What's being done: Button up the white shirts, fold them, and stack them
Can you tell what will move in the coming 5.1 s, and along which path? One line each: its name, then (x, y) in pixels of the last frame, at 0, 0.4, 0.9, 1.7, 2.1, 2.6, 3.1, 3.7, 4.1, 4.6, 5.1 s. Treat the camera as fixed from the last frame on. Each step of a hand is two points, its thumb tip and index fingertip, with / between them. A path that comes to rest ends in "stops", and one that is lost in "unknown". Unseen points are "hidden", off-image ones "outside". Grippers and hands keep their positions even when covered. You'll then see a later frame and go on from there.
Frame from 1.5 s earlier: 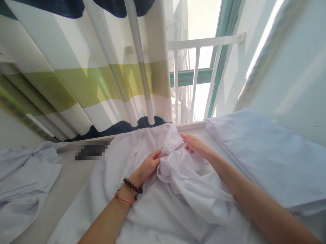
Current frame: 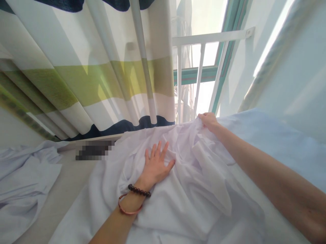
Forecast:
white button-up shirt: (168, 184) (168, 184) (167, 188) (171, 191) (168, 191) (169, 191) (168, 193) (166, 193) (167, 194) (169, 195) (170, 196)
left hand: (173, 160)/(168, 143) (171, 158)/(168, 145) (169, 170)/(165, 150) (176, 165)/(178, 162) (171, 175)/(172, 171) (165, 185)/(174, 169) (164, 165)/(165, 160) (154, 158)/(155, 173) (151, 156)/(148, 152) (172, 185)/(175, 169) (157, 200)/(153, 197)
right hand: (197, 117)/(197, 120) (195, 119)/(196, 114) (205, 153)/(208, 151) (196, 152)/(196, 152) (210, 176)/(200, 164) (211, 147)/(201, 150) (201, 217)/(174, 211) (190, 165)/(203, 174) (191, 163)/(204, 165) (184, 160)/(194, 167) (187, 169)/(195, 178)

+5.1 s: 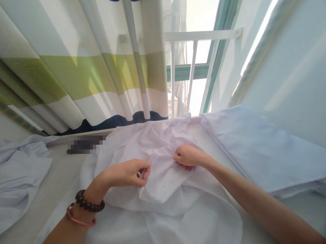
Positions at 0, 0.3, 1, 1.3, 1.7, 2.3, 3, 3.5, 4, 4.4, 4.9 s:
white button-up shirt: (160, 182) (160, 182) (160, 184) (160, 184) (160, 185) (161, 184) (163, 183) (167, 178) (167, 173) (171, 160) (171, 171)
left hand: (147, 185)/(144, 183) (154, 178)/(158, 175) (156, 162)/(159, 166) (138, 139)/(143, 146) (129, 149)/(127, 156) (143, 168)/(143, 172) (133, 151)/(129, 141) (150, 140)/(146, 131) (140, 127)/(141, 126) (133, 111)/(133, 106) (149, 147)/(144, 140)
right hand: (177, 158)/(183, 166) (180, 142)/(191, 152) (174, 162)/(181, 166) (188, 174)/(190, 173) (222, 149)/(220, 148) (216, 157)/(204, 159) (183, 162)/(179, 155) (190, 137)/(188, 131) (178, 123)/(179, 121) (178, 102)/(178, 98) (169, 144)/(173, 136)

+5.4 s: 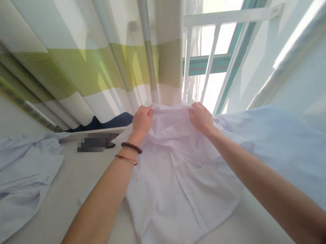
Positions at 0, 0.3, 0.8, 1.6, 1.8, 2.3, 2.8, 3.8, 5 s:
white button-up shirt: (178, 163) (179, 166) (179, 174) (181, 182) (182, 184) (181, 183) (181, 183) (184, 174) (184, 179)
left hand: (153, 113)/(153, 112) (158, 138)/(154, 127) (150, 186)/(151, 177) (132, 195)/(153, 187) (132, 180)/(137, 182) (147, 186)/(138, 191) (145, 163)/(136, 173) (174, 182)/(173, 158) (181, 175)/(175, 174)
right hand: (192, 111)/(191, 108) (179, 151)/(178, 139) (169, 155)/(171, 148) (212, 199)/(211, 209) (215, 224)/(217, 237) (188, 179)/(205, 191) (193, 177)/(204, 196) (193, 177)/(206, 184) (191, 179)/(191, 182)

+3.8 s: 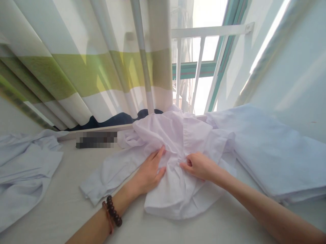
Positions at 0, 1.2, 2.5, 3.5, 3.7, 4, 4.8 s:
left hand: (166, 168)/(165, 148) (171, 161)/(167, 163) (173, 166)/(174, 168) (173, 167)/(174, 171) stops
right hand: (182, 163)/(192, 168) (180, 165)/(180, 167) (177, 166)/(177, 168) (183, 167)/(175, 167) (180, 167)/(174, 168) (177, 168)/(176, 168) (177, 166)/(176, 169)

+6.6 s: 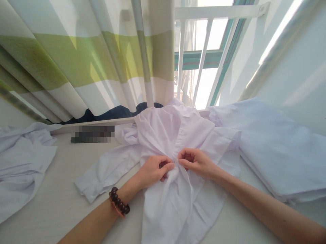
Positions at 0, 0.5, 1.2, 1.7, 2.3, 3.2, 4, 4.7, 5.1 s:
right hand: (178, 162)/(179, 164) (179, 164)/(178, 166) (181, 164)/(177, 167) (178, 162)/(177, 165) (181, 165)/(178, 167) (177, 166)/(174, 167) stops

